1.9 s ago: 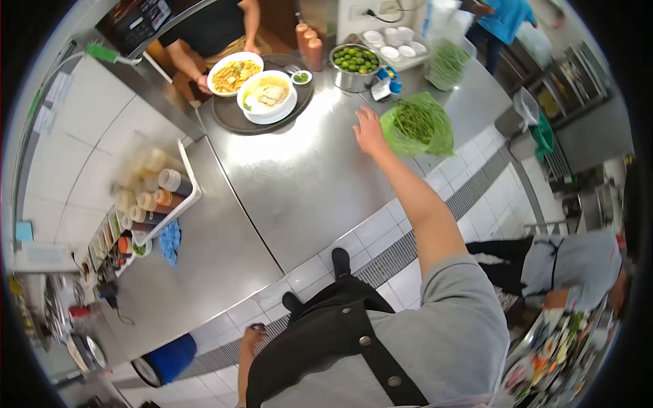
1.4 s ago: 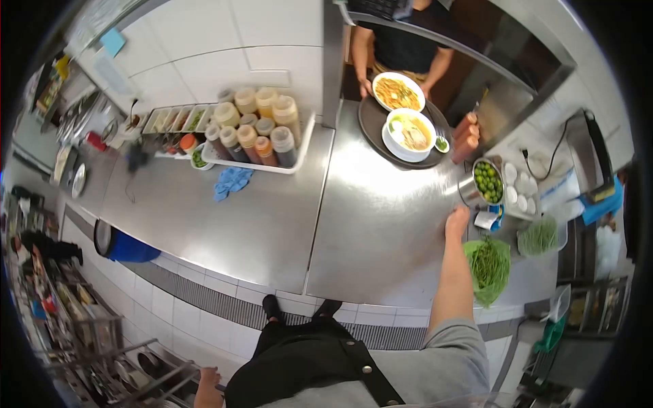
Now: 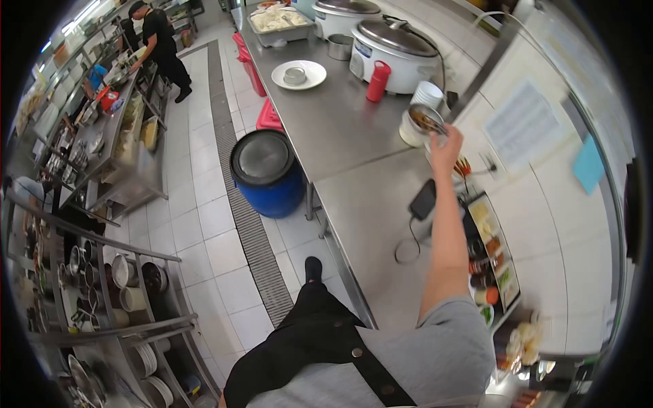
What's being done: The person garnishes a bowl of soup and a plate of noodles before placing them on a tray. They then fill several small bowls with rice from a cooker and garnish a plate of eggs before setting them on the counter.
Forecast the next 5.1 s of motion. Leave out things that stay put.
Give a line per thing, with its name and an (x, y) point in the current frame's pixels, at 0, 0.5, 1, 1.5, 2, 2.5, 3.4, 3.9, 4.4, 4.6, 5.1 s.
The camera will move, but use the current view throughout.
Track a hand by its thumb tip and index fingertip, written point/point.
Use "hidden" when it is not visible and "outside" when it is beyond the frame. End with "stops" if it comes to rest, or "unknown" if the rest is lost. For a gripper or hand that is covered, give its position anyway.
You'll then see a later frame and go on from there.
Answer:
small white bowl: hidden hidden (422, 72) (184, 121) (165, 94) (181, 67) (253, 13) stops
small white bowl: hidden hidden (433, 79) (187, 130) (241, 76) (304, 53) (311, 39) stops
white plastic rice paddle: hidden (287, 20) (287, 20) (287, 20) (287, 20) (287, 20) (273, 23) (360, 3) outside outside outside
steel rice cooker lid with white handle: (348, 6) (348, 6) (348, 6) (348, 6) (348, 6) (348, 6) (348, 6) (345, 6) outside outside outside
left hand: (256, 354)/(251, 354) (206, 326)/(205, 331) (205, 266)/(206, 270) (175, 120)/(195, 121) (155, 91)/(175, 90) (172, 63)/(187, 66) (247, 12)/(256, 15) (252, 14)/(263, 14) (255, 17)/(258, 5) stops
right hand: (432, 133)/(446, 126) (417, 88)/(439, 90) (413, 75)/(434, 69) (177, 131)/(185, 102) (226, 76)/(241, 61) (286, 48)/(303, 41) (268, 19)/(270, 19) outside outside outside outside

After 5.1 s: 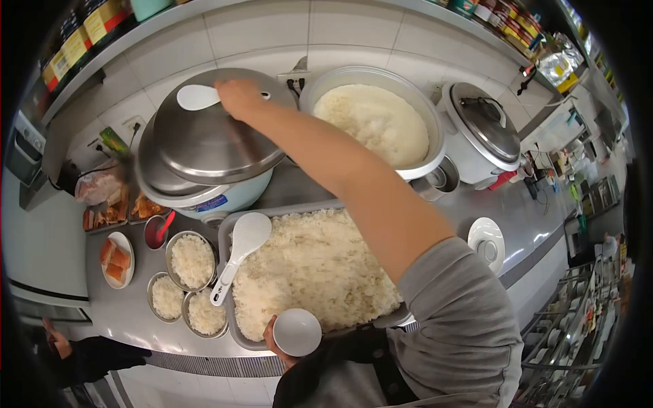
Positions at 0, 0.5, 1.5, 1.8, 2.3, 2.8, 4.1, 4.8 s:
small white bowl: (297, 333) (304, 304) (370, 211) (371, 176) (378, 119) (373, 133) (333, 167) (376, 113)
white plastic rice paddle: (209, 97) (368, 94) (393, 149) (396, 136) (395, 98) (382, 126) (374, 144) (392, 96)
left hand: (314, 327)/(267, 323) (329, 310)/(271, 293) (392, 226)/(350, 195) (393, 194)/(349, 154) (405, 128)/(360, 108) (394, 149)/(349, 119) (363, 180)/(313, 160) (387, 131)/(353, 100)
right hand: (227, 99)/(220, 90) (384, 90)/(382, 90) (403, 150)/(399, 146) (409, 137)/(406, 137) (422, 106)/(418, 96) (427, 128)/(411, 119) (385, 149)/(384, 145) (415, 114)/(411, 104)

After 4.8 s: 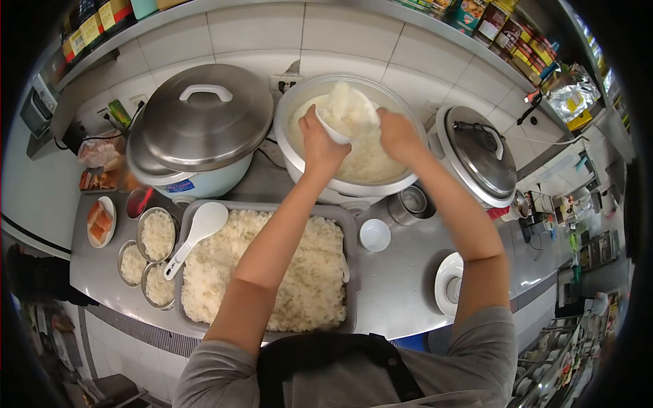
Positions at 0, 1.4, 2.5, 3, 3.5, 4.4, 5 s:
small white bowl: (338, 122) (336, 130) (325, 145) (309, 152) (300, 171) (309, 211) (314, 228)
white plastic rice paddle: (367, 108) (351, 118) (356, 132) (376, 151) (320, 183) (339, 250) (340, 267)
left hand: (348, 143)/(314, 106) (345, 152)/(324, 103) (339, 166)/(294, 111) (329, 176)/(285, 130) (318, 183)/(271, 163) (331, 231)/(283, 193) (335, 250)/(292, 208)
right hand: (382, 127)/(382, 118) (369, 143)/(363, 125) (370, 161)/(366, 141) (376, 178)/(376, 162) (316, 221)/(331, 187) (369, 275)/(354, 252) (372, 291)/(358, 273)

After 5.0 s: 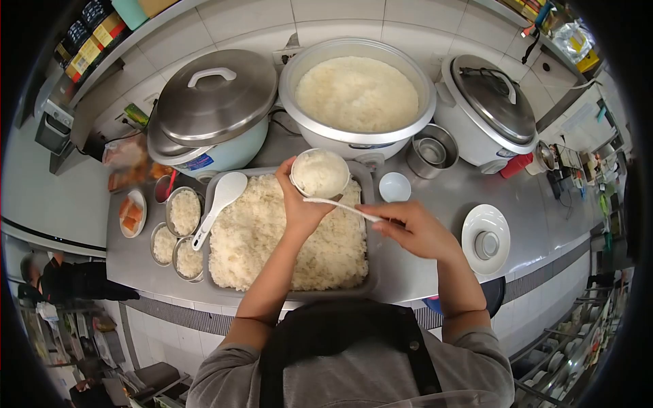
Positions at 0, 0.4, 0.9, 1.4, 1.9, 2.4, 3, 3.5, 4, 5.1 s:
small white bowl: (319, 174) (330, 185) (357, 224) (364, 226) (370, 227) (374, 215) (416, 224) (427, 223) stops
small white bowl: (395, 188) (395, 188) (395, 188) (395, 188) (395, 188) (395, 188) (395, 188) (400, 192) (375, 182) (336, 154)
white plastic rice paddle: (342, 206) (355, 203) (397, 139) (397, 144) (393, 157) (416, 180) (449, 209) (454, 218) (464, 155) (400, 92)
left hand: (343, 194)/(296, 158) (349, 209)/(304, 165) (371, 249)/(336, 197) (376, 252)/(344, 198) (377, 254)/(354, 199) (384, 244)/(360, 192) (394, 246)/(409, 195) (384, 204)/(414, 185) (370, 207)/(375, 148) (355, 165)/(313, 135)
right hand: (378, 229)/(361, 211) (394, 216)/(378, 196) (382, 191)/(380, 190) (394, 184)/(393, 189) (391, 196)/(393, 198) (412, 199)/(396, 202) (437, 225)/(433, 227) (441, 225)/(436, 226) (471, 179)/(471, 181) (406, 90)/(409, 89)

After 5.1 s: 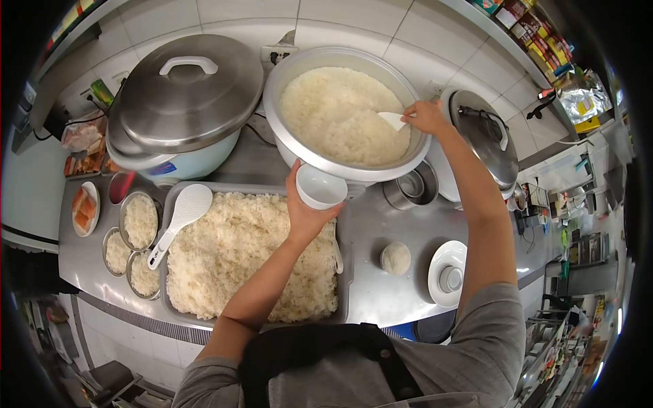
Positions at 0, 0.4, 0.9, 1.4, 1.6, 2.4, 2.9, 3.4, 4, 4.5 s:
small white bowl: (321, 187) (322, 187) (330, 154) (338, 102) (331, 89) (321, 106) (330, 114) (328, 127) (313, 129) (312, 146)
white plastic rice paddle: (396, 120) (388, 133) (396, 104) (387, 90) (404, 67) (340, 98) (357, 97) (382, 121) (322, 139) (343, 139)
left hand: (341, 203)/(299, 161) (346, 206)/(302, 164) (353, 185)/(303, 124) (357, 124)/(309, 85) (353, 113)/(314, 71) (342, 130)/(300, 78) (343, 138)/(322, 86) (337, 158)/(301, 79) (329, 165)/(282, 92) (327, 173)/(274, 96)
right hand: (403, 121)/(406, 119) (395, 138)/(397, 134) (404, 108)/(403, 104) (407, 111)/(409, 108) (423, 81)/(418, 69) (378, 121)/(361, 101) (394, 125)/(384, 99) (395, 136)/(385, 114) (376, 169)/(358, 140) (382, 168)/(367, 143)

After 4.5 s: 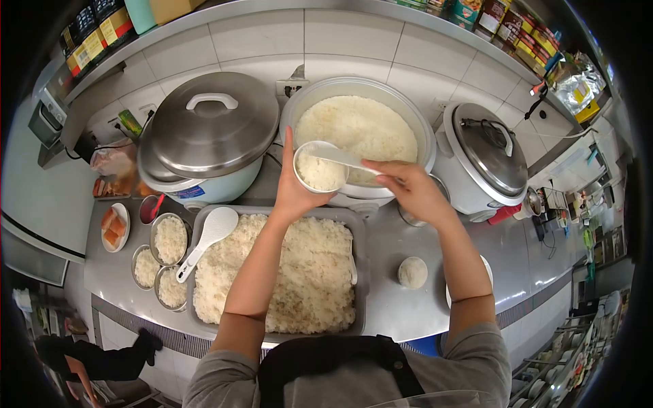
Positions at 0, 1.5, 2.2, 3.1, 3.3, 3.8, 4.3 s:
small white bowl: (320, 167) (302, 195) (321, 140) (319, 166) (306, 184) (261, 242) (229, 257)
white plastic rice paddle: (345, 159) (382, 166) (345, 137) (327, 164) (336, 160) (276, 244) (242, 265)
left hand: (335, 191)/(286, 127) (326, 216)/(271, 167) (345, 154)/(291, 122) (334, 185)/(285, 139) (324, 202)/(280, 161) (287, 258)/(237, 226) (260, 264)/(208, 247)
right hand: (381, 181)/(365, 161) (391, 167)/(395, 162) (367, 166)/(363, 142) (350, 198)/(344, 176) (363, 187)/(355, 167) (298, 268)/(293, 247) (261, 303)/(254, 278)

